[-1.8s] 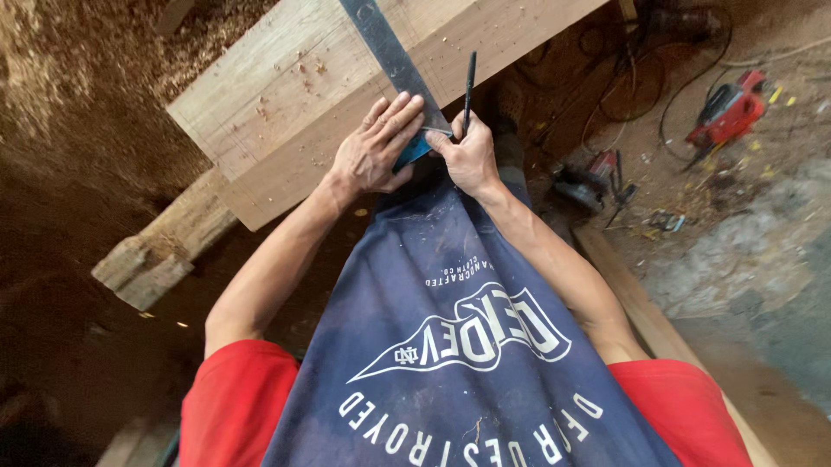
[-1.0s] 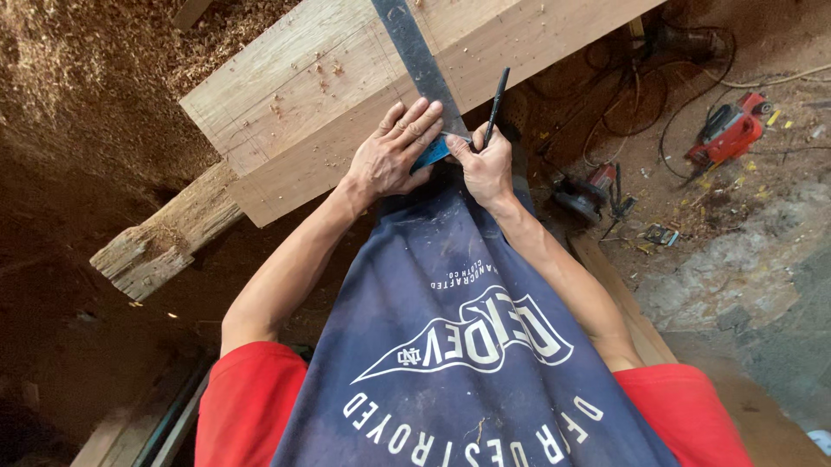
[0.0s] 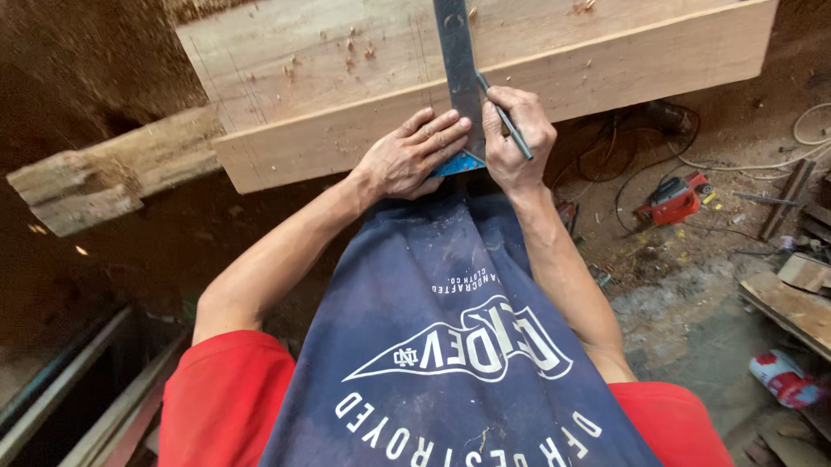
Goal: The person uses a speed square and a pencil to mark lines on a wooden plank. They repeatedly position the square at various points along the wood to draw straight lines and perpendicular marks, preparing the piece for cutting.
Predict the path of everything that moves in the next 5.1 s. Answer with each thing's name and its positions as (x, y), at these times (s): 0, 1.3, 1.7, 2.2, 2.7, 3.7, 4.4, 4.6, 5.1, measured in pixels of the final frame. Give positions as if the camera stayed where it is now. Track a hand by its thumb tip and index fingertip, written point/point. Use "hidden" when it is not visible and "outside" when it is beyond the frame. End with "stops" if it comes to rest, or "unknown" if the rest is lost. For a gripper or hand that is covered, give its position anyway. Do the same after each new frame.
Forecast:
metal try square with blue handle: (462, 84) (488, 72) (705, 53) (740, 57) (689, 32) outside outside stops
dark pencil: (505, 118) (555, 133) (728, 156) (757, 160) (735, 137) hidden (620, 95) (651, 97) (591, 50)
narrow reddish wooden plank: (493, 101) (493, 101) (495, 115) (500, 107) (461, 78) (435, 90) (414, 88) stops
left hand: (440, 178)/(465, 134) (442, 176)/(437, 107) (450, 159)/(461, 59) (449, 153)/(460, 62) (418, 128)/(424, 46) (453, 135)/(444, 44) (449, 120)/(440, 35) stops
right hand: (491, 101)/(494, 92) (504, 151)/(531, 158) (661, 153)/(687, 175) (690, 153)/(718, 173) (660, 145)/(695, 160) (586, 98)/(555, 104) (607, 80)/(601, 77) (630, 92)/(630, 86) (575, 68)/(556, 92)

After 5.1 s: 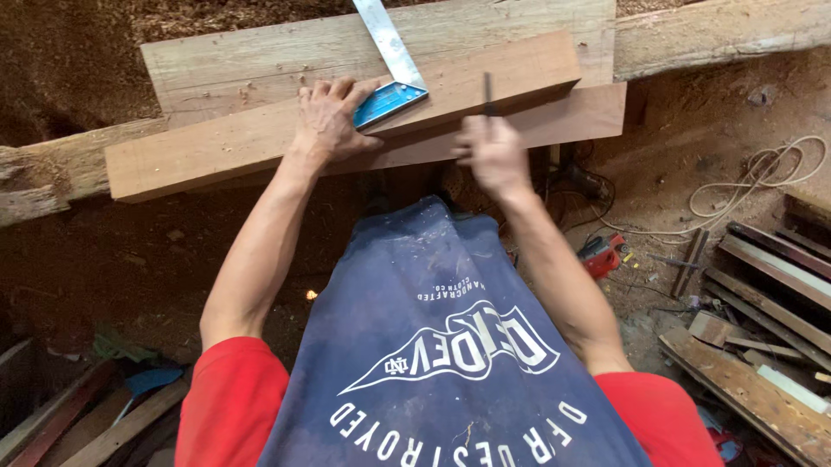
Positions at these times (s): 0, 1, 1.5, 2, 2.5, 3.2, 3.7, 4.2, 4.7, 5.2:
metal try square with blue handle: (392, 47) (405, 42) (570, 96) (564, 70) (569, 73) (568, 72) (566, 70) (572, 67) stops
dark pencil: (488, 104) (449, 66) (613, 182) (584, 149) (620, 146) (659, 145) (667, 134) (664, 154) (659, 160) (651, 118)
narrow reddish wooden plank: (348, 119) (351, 121) (369, 131) (388, 133) stops
left hand: (379, 149)/(374, 83) (349, 160)/(335, 82) (357, 151)/(347, 106) (458, 167)/(456, 104) (509, 161)/(561, 117) (512, 158)/(562, 114) (508, 158)/(560, 113) (518, 158)/(565, 115) (526, 157)/(569, 111) (521, 155)/(572, 110)
right hand: (475, 115)/(466, 135) (416, 105)/(431, 99) (549, 183)/(579, 193) (541, 145)/(554, 171) (598, 154)/(586, 154) (649, 129)/(646, 122) (650, 118)/(650, 112) (649, 143)/(642, 140) (648, 145)/(642, 140) (641, 107)/(644, 94)

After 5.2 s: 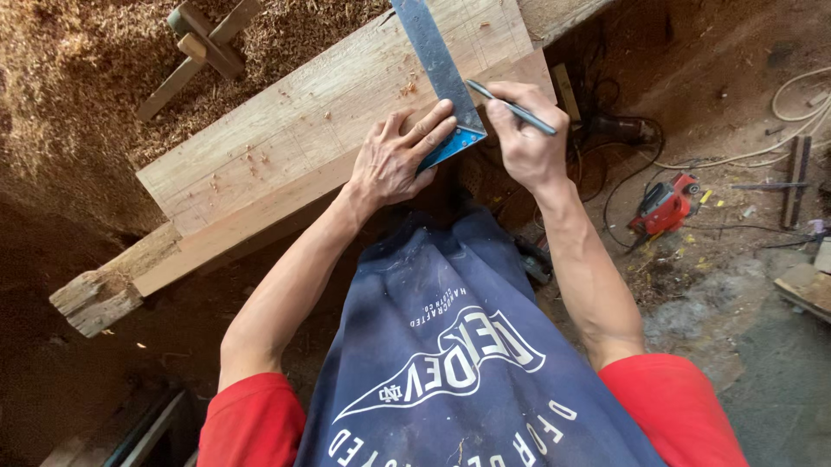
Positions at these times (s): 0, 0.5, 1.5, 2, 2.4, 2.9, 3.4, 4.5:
metal try square with blue handle: (441, 73) (443, 82) (230, 201) (239, 201) (248, 198) (248, 200) (246, 199) (253, 195)
dark pencil: (513, 109) (503, 135) (302, 233) (285, 238) (316, 228) (290, 243) (240, 249) (268, 242)
left hand: (429, 173)/(453, 118) (430, 180)/(444, 117) (265, 275)/(233, 225) (251, 267)/(254, 231) (253, 263)/(258, 229) (256, 265)/(257, 230) (256, 267)/(257, 232) (264, 265)/(264, 227)
right hand: (497, 102)/(495, 89) (467, 137)/(494, 139) (275, 251)/(296, 247) (258, 251)/(278, 246) (308, 222)/(303, 231) (285, 239)/(285, 237) (232, 248)/(230, 242) (261, 240)/(259, 230)

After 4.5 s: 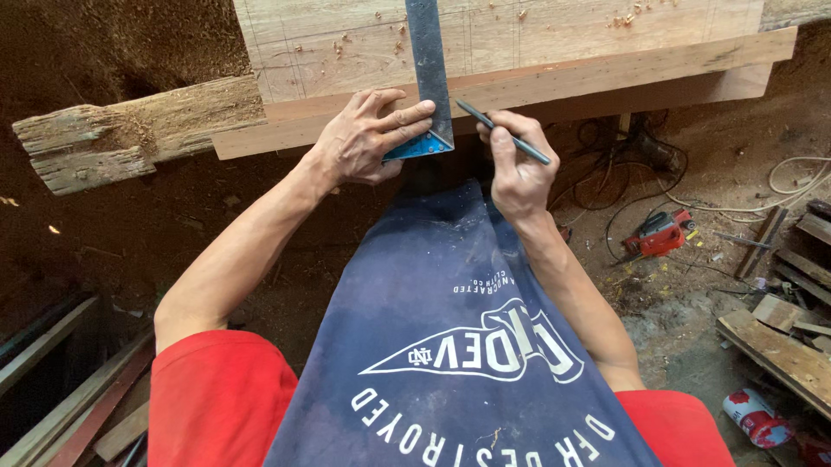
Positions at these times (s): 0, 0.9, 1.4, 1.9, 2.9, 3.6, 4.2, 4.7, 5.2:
metal try square with blue handle: (431, 75) (472, 66) (481, 63) (479, 56) (488, 53) (475, 54) (350, 131) (274, 107) (254, 99)
dark pencil: (504, 134) (577, 150) (570, 145) (554, 130) (580, 125) (603, 126) (592, 113) (510, 83) (405, 48)
left hand: (399, 166)/(427, 120) (434, 154)/(470, 112) (441, 154)/(478, 111) (441, 154)/(477, 110) (449, 152)/(487, 109) (432, 132)/(460, 105) (360, 186)/(365, 181) (307, 147)/(316, 142) (287, 141)/(309, 137)
right hand: (498, 128)/(493, 116) (582, 140)/(568, 136) (574, 135)/(563, 129) (543, 116)/(540, 110) (576, 118)/(568, 109) (598, 115)/(589, 119) (583, 105)/(578, 106) (501, 74)/(501, 74) (400, 15)/(401, 40)

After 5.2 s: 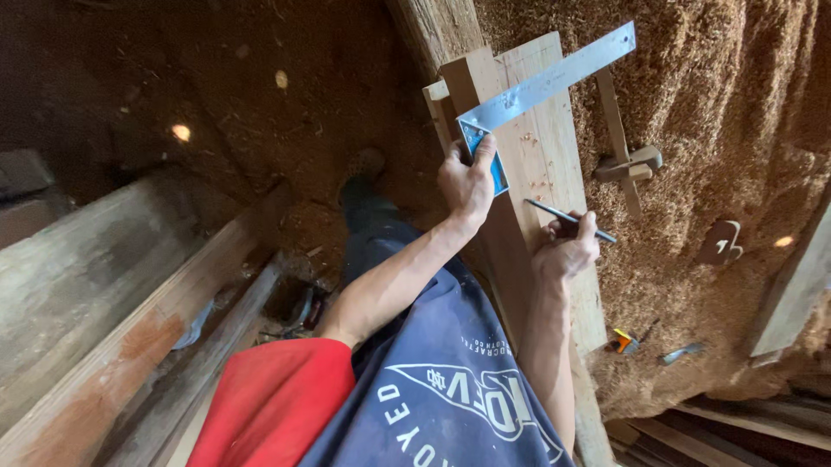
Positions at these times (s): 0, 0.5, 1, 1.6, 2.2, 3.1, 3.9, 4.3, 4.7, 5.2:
metal try square with blue handle: (522, 99) (522, 96) (503, 102) (503, 105) (523, 87) (494, 104) (539, 107) (528, 159) (498, 136) (491, 127)
dark pencil: (570, 221) (571, 217) (530, 75) (556, 70) (555, 141) hidden (562, 276) (534, 287) (527, 271) (571, 246)
narrow reddish wooden plank: (517, 214) (517, 214) (517, 214) (517, 214) (517, 214) (517, 214) (534, 242) (530, 252) (510, 239) (507, 226)
left hand: (490, 136)/(482, 147) (490, 134)/(482, 147) (487, 134)/(479, 141) (486, 131)/(478, 140) (487, 127)/(477, 138) (486, 128)/(476, 136) (487, 155)/(480, 157) (478, 193)/(470, 194) (461, 173)/(450, 175) (459, 163)/(450, 171)
right hand: (596, 217)/(574, 216) (598, 210)/(575, 210) (539, 64)/(535, 70) (541, 64)/(540, 68) (573, 133)/(559, 138) (522, 56)/(529, 54) (547, 278)/(564, 271) (538, 288)/(548, 292) (500, 287)/(531, 278) (565, 245)/(550, 245)

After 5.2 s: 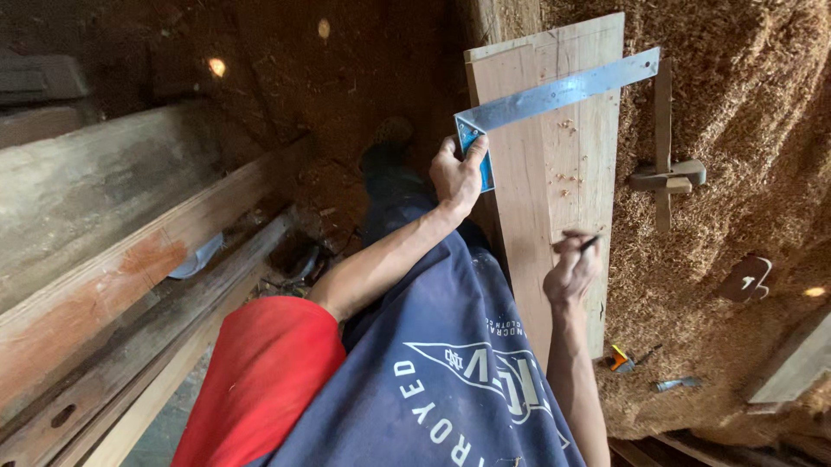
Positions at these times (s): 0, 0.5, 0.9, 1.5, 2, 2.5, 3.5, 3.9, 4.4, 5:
metal try square with blue handle: (526, 104) (524, 97) (513, 102) (550, 89) (581, 196) (550, 323) (563, 374) stops
dark pencil: (584, 246) (584, 161) (541, 94) (566, 191) (585, 265) (529, 362) (511, 392) (512, 395) (515, 437) (556, 442)
left hand: (484, 137)/(474, 145) (482, 130)/(472, 140) (484, 132)/(473, 141) (488, 134)/(471, 135) (550, 247)/(548, 226) (500, 369)/(531, 364) (508, 364)/(537, 378) (510, 366)/(538, 379) stops
right hand: (578, 243)/(563, 242) (588, 152)/(577, 144) (539, 85)/(536, 86) (502, 94)/(502, 91) (565, 255)/(562, 247) (510, 352)/(513, 369) (519, 375)/(505, 389) (522, 379)/(507, 391) (521, 441)/(519, 426) (561, 436)/(562, 434)

